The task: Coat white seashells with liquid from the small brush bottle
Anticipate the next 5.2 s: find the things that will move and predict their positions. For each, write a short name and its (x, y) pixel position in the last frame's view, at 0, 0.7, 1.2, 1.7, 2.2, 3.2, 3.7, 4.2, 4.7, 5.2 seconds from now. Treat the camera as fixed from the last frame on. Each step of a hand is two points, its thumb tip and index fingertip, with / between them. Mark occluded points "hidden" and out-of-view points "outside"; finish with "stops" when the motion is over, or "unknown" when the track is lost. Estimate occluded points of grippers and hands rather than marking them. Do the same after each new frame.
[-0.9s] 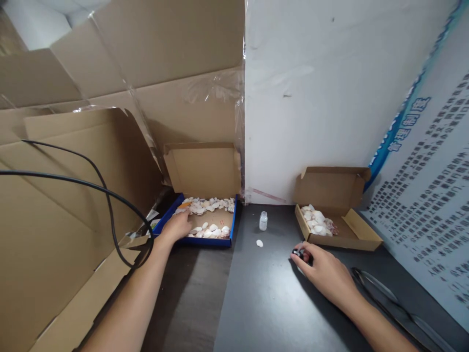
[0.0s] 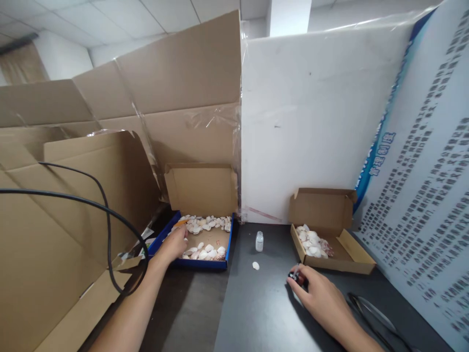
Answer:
black-capped applicator brush: (295, 277) (294, 272) (294, 272) (293, 270) (293, 271) (296, 264) (296, 263) (296, 262) (280, 228) (269, 228)
right hand: (293, 277)/(292, 278) (293, 274)/(288, 268) (292, 276)/(288, 269) (293, 275)/(288, 268) (292, 275)/(287, 269) (297, 268)/(288, 257) (298, 266)/(288, 254) (299, 267)/(297, 261) (280, 230)/(277, 225) (269, 229)/(265, 225)

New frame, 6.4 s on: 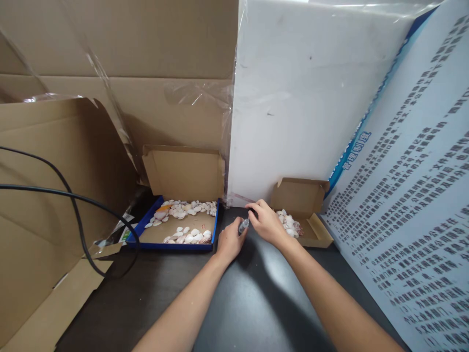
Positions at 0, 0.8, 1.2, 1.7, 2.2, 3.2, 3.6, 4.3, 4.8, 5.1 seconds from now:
black-capped applicator brush: (251, 212) (265, 228) (273, 237) (267, 254) (265, 255) (262, 259) (264, 259) (267, 257) (266, 260) (265, 261)
left hand: (246, 229)/(245, 224) (245, 229)/(243, 224) (234, 243)/(239, 240) (248, 256)/(240, 256) (250, 256)/(243, 260) (248, 259)/(243, 259) (246, 255)/(241, 255) (250, 255)/(243, 259) stops

